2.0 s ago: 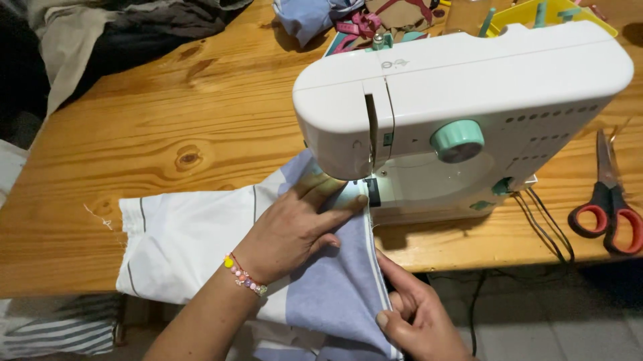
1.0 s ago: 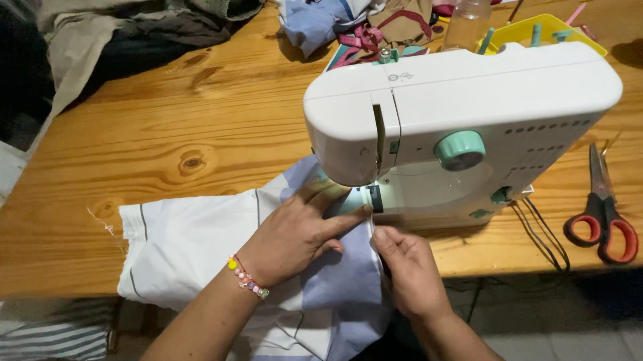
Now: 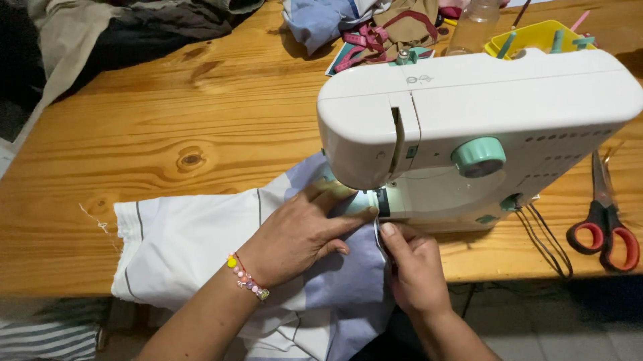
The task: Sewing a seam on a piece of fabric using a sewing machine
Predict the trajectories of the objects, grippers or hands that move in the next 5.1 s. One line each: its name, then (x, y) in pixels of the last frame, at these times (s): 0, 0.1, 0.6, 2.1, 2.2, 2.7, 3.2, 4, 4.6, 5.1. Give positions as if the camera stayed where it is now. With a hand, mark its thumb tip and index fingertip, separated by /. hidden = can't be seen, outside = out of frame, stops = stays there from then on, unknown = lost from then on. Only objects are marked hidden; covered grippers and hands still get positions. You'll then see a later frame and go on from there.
left hand: (350, 247)/(375, 212) (348, 247)/(377, 214) (356, 261)/(377, 228) (362, 253)/(372, 196) (359, 255)/(373, 196) (350, 257)/(375, 196) (349, 261)/(377, 194) (349, 262)/(376, 198) (360, 278)/(370, 204) (355, 274)/(373, 206)
right hand: (384, 227)/(386, 253) (385, 227)/(378, 247) (381, 235)/(371, 234) (380, 274)/(384, 279) (380, 281)/(383, 282) (380, 298)/(390, 295) (383, 300)/(386, 300) (379, 298)/(376, 296) (379, 315)/(385, 315) (378, 317)/(387, 314)

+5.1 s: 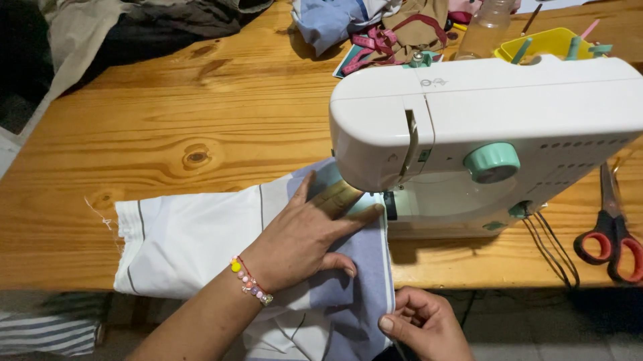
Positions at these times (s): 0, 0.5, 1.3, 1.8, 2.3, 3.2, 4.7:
white and lavender striped fabric: (266, 266) (265, 265) (264, 263) (264, 262) (265, 261) (265, 261) (255, 232)
left hand: (360, 277)/(380, 209) (355, 274)/(380, 208) (352, 269)/(379, 201) (350, 269)/(380, 202) (351, 264)/(380, 198) (340, 265)/(380, 200) (343, 357)/outside
right hand: (380, 321)/(389, 318) (381, 323)/(389, 318) (384, 322)/(390, 314) (382, 320)/(385, 310) (383, 317)/(386, 315) (379, 313)/(383, 306) (364, 351)/(364, 348)

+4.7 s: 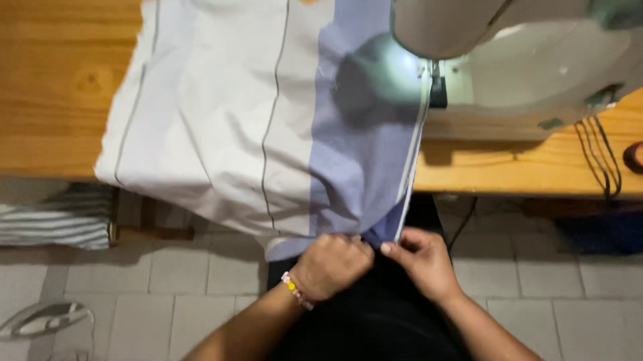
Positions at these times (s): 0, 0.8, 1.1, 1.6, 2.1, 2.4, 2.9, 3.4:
white and lavender striped fabric: (273, 120) (283, 133) (285, 133) (279, 145) stops
left hand: (364, 247)/(359, 251) (324, 251)/(328, 244) (346, 253)/(337, 240) (356, 286)/(350, 293) (361, 279)/(376, 262) (364, 283)/(379, 265) stops
right hand: (381, 245)/(381, 243) (355, 247)/(356, 241) (353, 249)/(351, 239) (371, 254)/(376, 253) (377, 260)/(378, 258) (378, 263)/(380, 261) (377, 264)/(377, 264) (385, 268)/(378, 269)

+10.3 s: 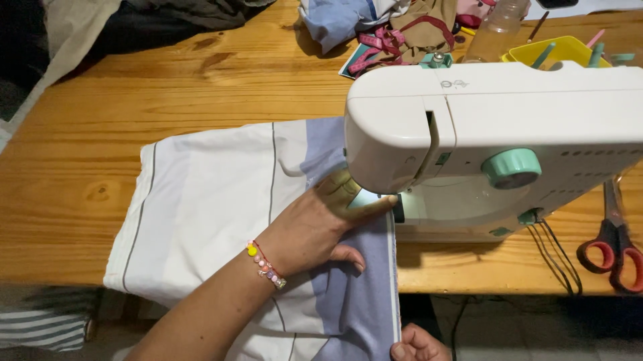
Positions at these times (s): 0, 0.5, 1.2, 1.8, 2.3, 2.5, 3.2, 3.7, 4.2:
left hand: (372, 271)/(394, 198) (364, 272)/(398, 199) (360, 273)/(397, 199) (368, 287)/(390, 211) (366, 285)/(392, 207) (365, 283)/(390, 207) (362, 275)/(390, 202) (359, 276)/(394, 202) (356, 276)/(393, 203)

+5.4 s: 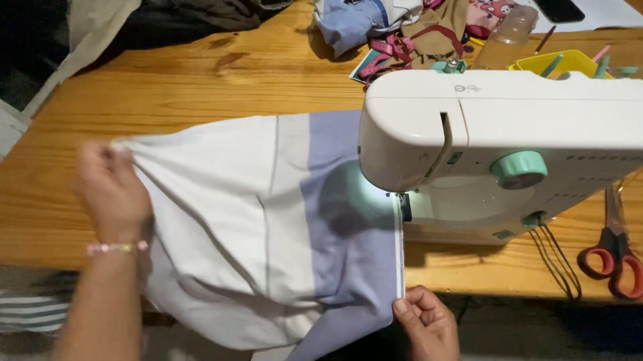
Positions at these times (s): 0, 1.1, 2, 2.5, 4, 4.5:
left hand: (117, 147)/(118, 156) (376, 285)/(395, 216) (370, 280)/(393, 207) (368, 277)/(398, 205) (366, 278)/(392, 205) (373, 287)/(395, 214)
right hand: (399, 303)/(400, 307) (398, 306)/(400, 312) (398, 297)/(399, 301) (398, 292)/(400, 296) (397, 272)/(397, 270) (395, 274)/(395, 271)

